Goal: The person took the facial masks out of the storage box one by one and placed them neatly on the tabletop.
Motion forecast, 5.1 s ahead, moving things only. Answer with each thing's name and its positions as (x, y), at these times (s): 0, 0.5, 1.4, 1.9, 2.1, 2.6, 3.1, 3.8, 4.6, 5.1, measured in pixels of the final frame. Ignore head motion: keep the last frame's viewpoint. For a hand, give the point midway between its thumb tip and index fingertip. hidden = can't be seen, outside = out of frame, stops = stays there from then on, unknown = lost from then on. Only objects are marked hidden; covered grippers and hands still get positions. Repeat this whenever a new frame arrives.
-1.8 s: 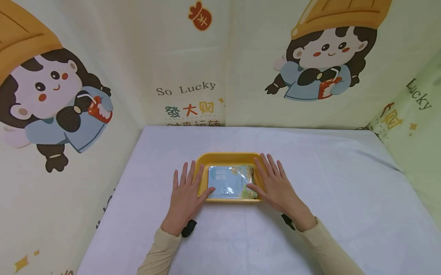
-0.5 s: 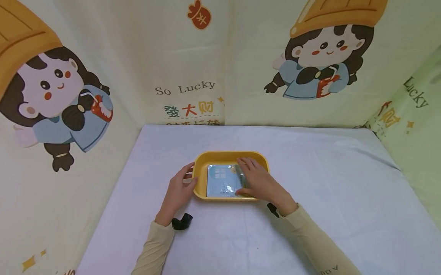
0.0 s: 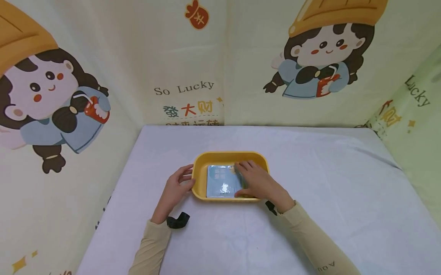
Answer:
light blue mask packet with yellow flowers: (229, 181) (229, 181) (231, 181) (230, 181) (232, 179) (234, 176) (242, 169) (254, 155) (269, 144) (278, 139)
right hand: (235, 183) (235, 181) (241, 170) (242, 169) (244, 168) (246, 163) (255, 156) (268, 142) (284, 131) (295, 125)

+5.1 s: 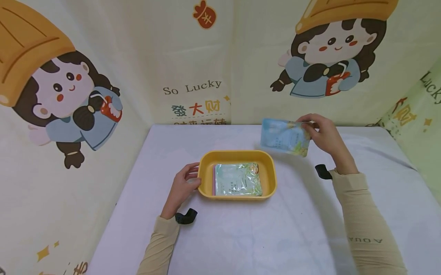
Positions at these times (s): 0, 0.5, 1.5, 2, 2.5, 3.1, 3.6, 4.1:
light blue mask packet with yellow flowers: (285, 137) (286, 143) (279, 149) stops
right hand: (303, 124) (301, 129) (294, 136) (291, 138) (292, 138) (283, 140) (267, 149) (252, 159)

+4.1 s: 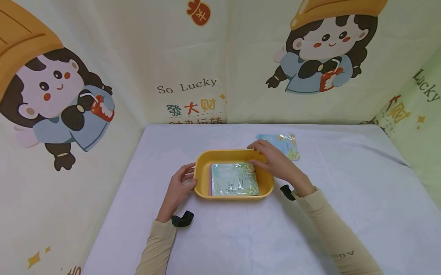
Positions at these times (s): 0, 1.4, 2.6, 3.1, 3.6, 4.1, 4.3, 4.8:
green mask packet: (234, 179) (234, 179) (235, 180) (236, 179) (240, 178) (246, 168) (248, 164) (255, 158)
right hand: (249, 157) (234, 175) (237, 172) (238, 167) (244, 164) (254, 154) (256, 150) (264, 144)

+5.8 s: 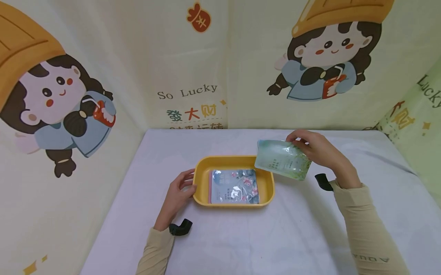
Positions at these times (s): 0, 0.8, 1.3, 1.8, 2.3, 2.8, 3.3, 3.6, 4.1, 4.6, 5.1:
green mask packet: (283, 159) (305, 157) (314, 158) (320, 158) stops
right hand: (293, 145) (315, 144) (322, 145) (327, 144) (327, 144) (324, 145) (322, 144) (322, 146) (314, 149) (302, 151) (293, 155)

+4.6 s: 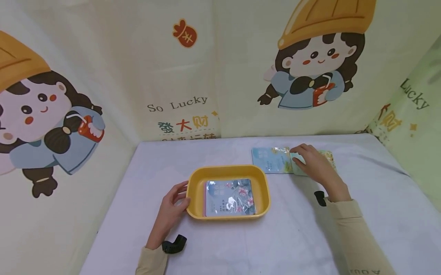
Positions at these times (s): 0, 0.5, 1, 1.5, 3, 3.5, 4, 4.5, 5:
right hand: (294, 158) (285, 163) (268, 168) (255, 171) (232, 188) (232, 191) (230, 191) (231, 186) (232, 185)

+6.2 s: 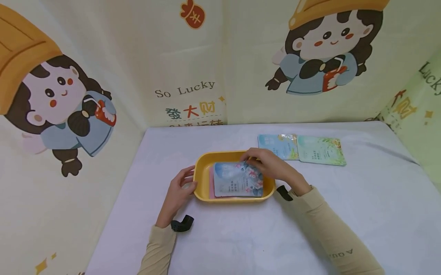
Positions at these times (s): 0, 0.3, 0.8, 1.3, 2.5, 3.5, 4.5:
blue mask packet with pink flowers: (238, 179) (239, 176) (246, 171) (256, 164) (289, 160) (301, 167) (295, 177)
right hand: (245, 165) (246, 161) (253, 156) (264, 148) (299, 144) (312, 151) (296, 161)

